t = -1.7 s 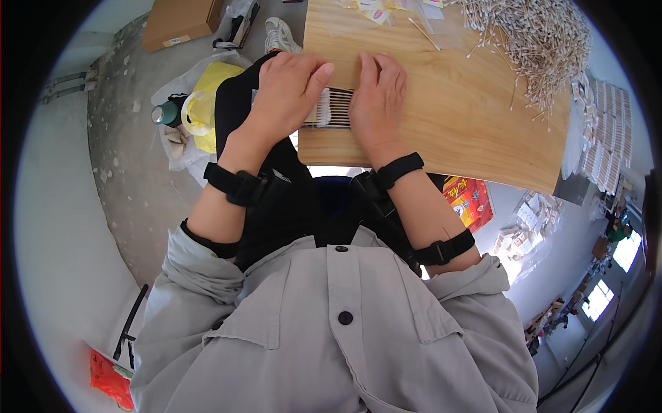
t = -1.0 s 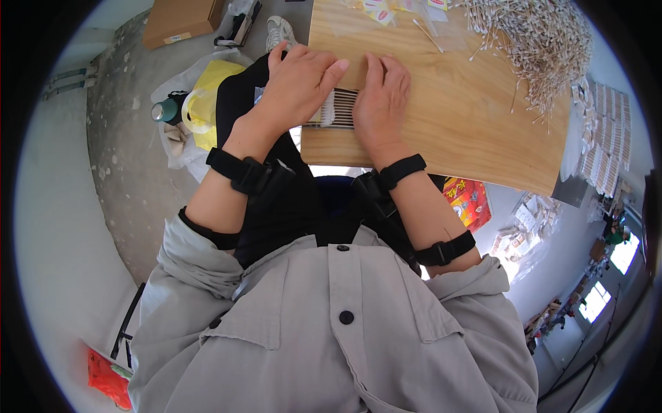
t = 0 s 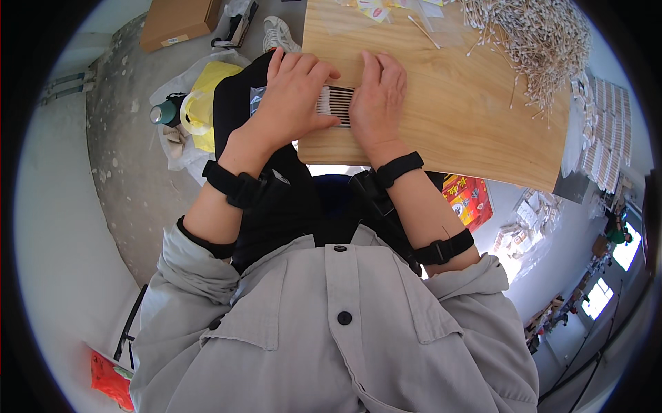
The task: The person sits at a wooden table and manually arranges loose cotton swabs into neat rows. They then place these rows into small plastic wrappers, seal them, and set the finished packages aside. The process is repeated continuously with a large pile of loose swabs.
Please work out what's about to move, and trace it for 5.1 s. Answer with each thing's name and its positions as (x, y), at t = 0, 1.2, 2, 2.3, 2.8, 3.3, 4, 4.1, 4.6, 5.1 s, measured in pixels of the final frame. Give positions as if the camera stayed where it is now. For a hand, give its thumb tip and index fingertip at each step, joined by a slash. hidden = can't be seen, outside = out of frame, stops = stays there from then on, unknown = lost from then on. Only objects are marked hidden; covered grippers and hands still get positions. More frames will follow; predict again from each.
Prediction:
clear swab wrapper with yellow label: (258, 100) (258, 100) (295, 106) (297, 107) (298, 106) (299, 106) (311, 118) (305, 111) (302, 106) (302, 105)
left hand: (331, 115)/(334, 75) (328, 117)/(340, 75) (266, 85)/(249, 79) (268, 85)/(279, 91) (268, 84)/(280, 91) (266, 83)/(269, 86) (347, 82)/(339, 78) (329, 66)/(323, 59) (270, 79)/(279, 93) (269, 80)/(280, 94)
right hand: (363, 78)/(366, 54) (364, 82)/(367, 52) (362, 75)/(365, 53) (362, 75)/(365, 53) (359, 76)/(361, 51) (354, 74)/(354, 49) (348, 75)/(354, 49) (351, 76)/(355, 49) (353, 74)/(353, 49) (395, 87)/(399, 69)

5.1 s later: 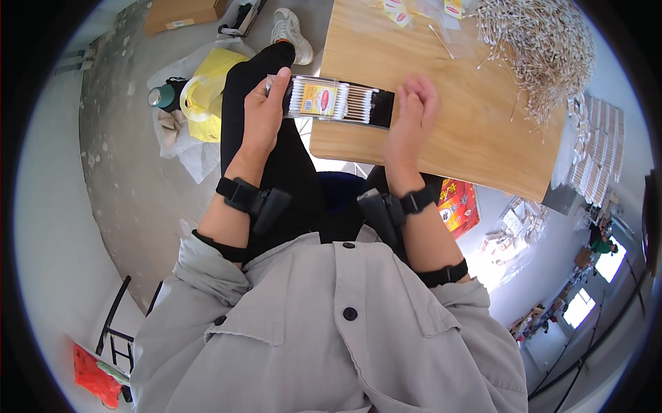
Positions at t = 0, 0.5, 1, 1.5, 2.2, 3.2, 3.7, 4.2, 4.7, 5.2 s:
clear swab wrapper with yellow label: (314, 99) (315, 100) (315, 102) (314, 102) (308, 101) (332, 93) stops
flat black plate: (382, 108) (372, 105) (349, 108) stops
row of cotton swabs: (356, 104) (356, 104) (342, 103) (338, 102) hidden hidden hidden hidden hidden hidden
row of cotton swabs: hidden hidden hidden hidden hidden (455, 94) (454, 88) (455, 111) (456, 118) (458, 122)
left hand: (285, 70)/(293, 85) (289, 73)/(297, 89) (290, 74)/(297, 91) (279, 78)/(290, 86) (264, 73)/(287, 89) (425, 71)/(443, 44) (437, 147)/(460, 120) (442, 137)/(460, 105) (444, 143)/(456, 108) (445, 145)/(461, 114)
right hand: (410, 91)/(414, 74) (391, 94)/(392, 76) (359, 91)/(364, 71) (350, 88)/(354, 69) (369, 87)/(371, 74) (464, 104)/(466, 101) (459, 96)/(460, 92) (461, 109)/(456, 104) (486, 61)/(491, 61) (477, 104)/(478, 101)

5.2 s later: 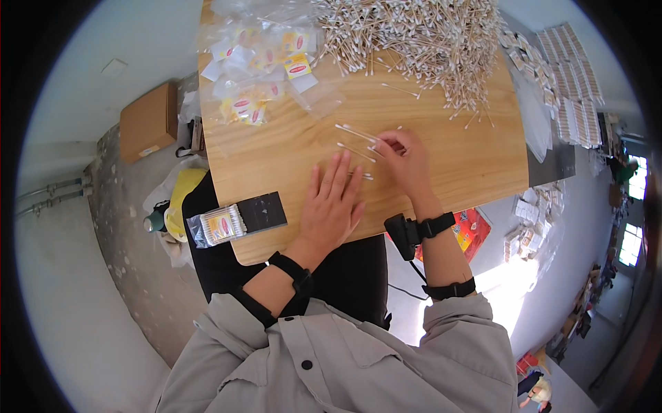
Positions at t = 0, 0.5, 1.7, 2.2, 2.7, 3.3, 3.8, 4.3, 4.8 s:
row of cotton swabs: (363, 174) (363, 174) (364, 173) (364, 172) (358, 168) (356, 170) (346, 186) stops
left hand: (361, 203)/(360, 167) (361, 204)/(359, 167) (361, 203)/(361, 169) (361, 204)/(360, 167) (357, 198)/(352, 142) (359, 210)/(346, 154) (352, 221)/(335, 173) unknown
right hand: (380, 142)/(381, 136) (386, 141)/(386, 133) (370, 128)/(371, 124) (374, 144)/(370, 135) (390, 173)/(390, 166) (382, 160)/(378, 141) (390, 125)/(402, 105) (369, 140)/(371, 128) (379, 115)/(382, 112)

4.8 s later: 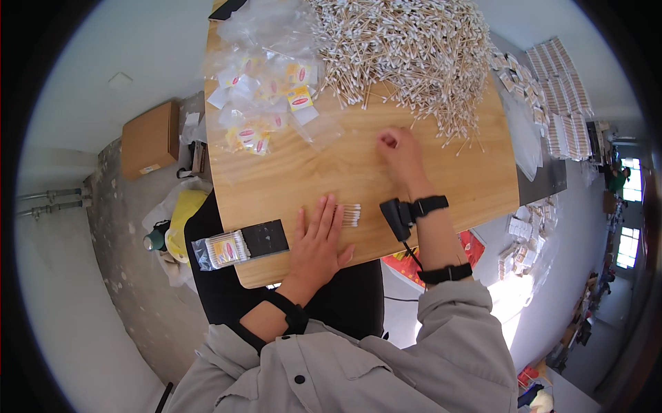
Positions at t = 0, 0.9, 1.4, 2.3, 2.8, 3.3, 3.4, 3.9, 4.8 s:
right hand: (377, 145)/(380, 142) (396, 136)/(399, 135) (386, 149)/(394, 144) (371, 130)/(375, 129) (355, 120)/(360, 117) (377, 180)/(378, 177) (374, 183)/(374, 179) (386, 186)/(375, 168) (382, 184)/(373, 167)

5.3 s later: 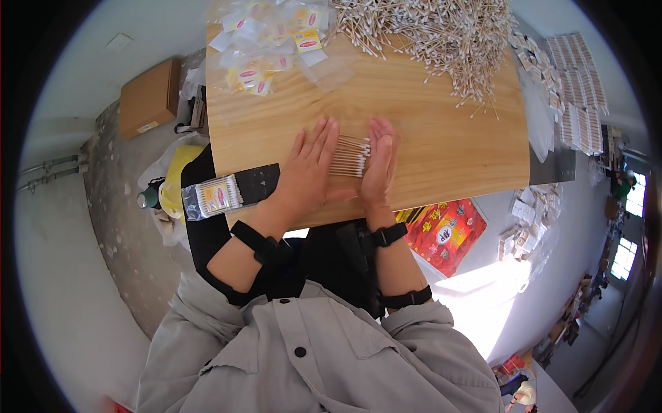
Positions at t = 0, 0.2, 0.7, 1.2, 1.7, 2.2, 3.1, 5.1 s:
row of cotton swabs: (348, 157) (343, 157) (340, 155) (334, 159) (339, 158) (293, 179) stops
left hand: (349, 191)/(334, 122) (345, 194)/(311, 128) (343, 187)/(315, 126) (343, 198)/(321, 141) (344, 198)/(321, 140) (309, 216)/(275, 163) (308, 215)/(268, 165) (310, 212)/(277, 167)
right hand: (391, 137)/(382, 119) (396, 138)/(383, 119) (395, 136)/(379, 116) (360, 141)/(362, 119) (368, 140)/(367, 125) (308, 160)/(301, 141) (340, 135)/(348, 127) (312, 148)/(308, 130)

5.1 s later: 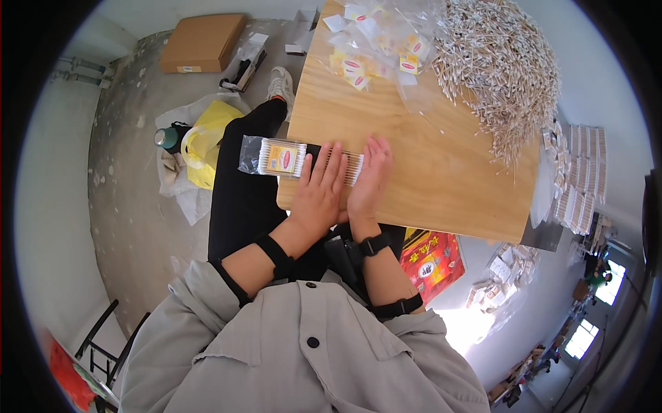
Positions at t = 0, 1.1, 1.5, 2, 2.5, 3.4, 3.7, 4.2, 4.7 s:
row of cotton swabs: (352, 168) (352, 169) (347, 161) (334, 165) (331, 165) (337, 166) (330, 165) stops
left hand: (351, 207)/(341, 155) (356, 212)/(342, 153) (352, 212)/(343, 154) (275, 168)/(266, 139) (288, 168)/(271, 125) (342, 203)/(339, 155) (269, 150)/(250, 123) (251, 132)/(263, 143) (257, 134)/(268, 146)
right hand: (383, 152)/(378, 136) (377, 152)/(390, 134) (363, 145)/(373, 124) (362, 141)/(369, 124) (358, 142)/(365, 124) (351, 141)/(363, 123) (355, 143)/(363, 124) stops

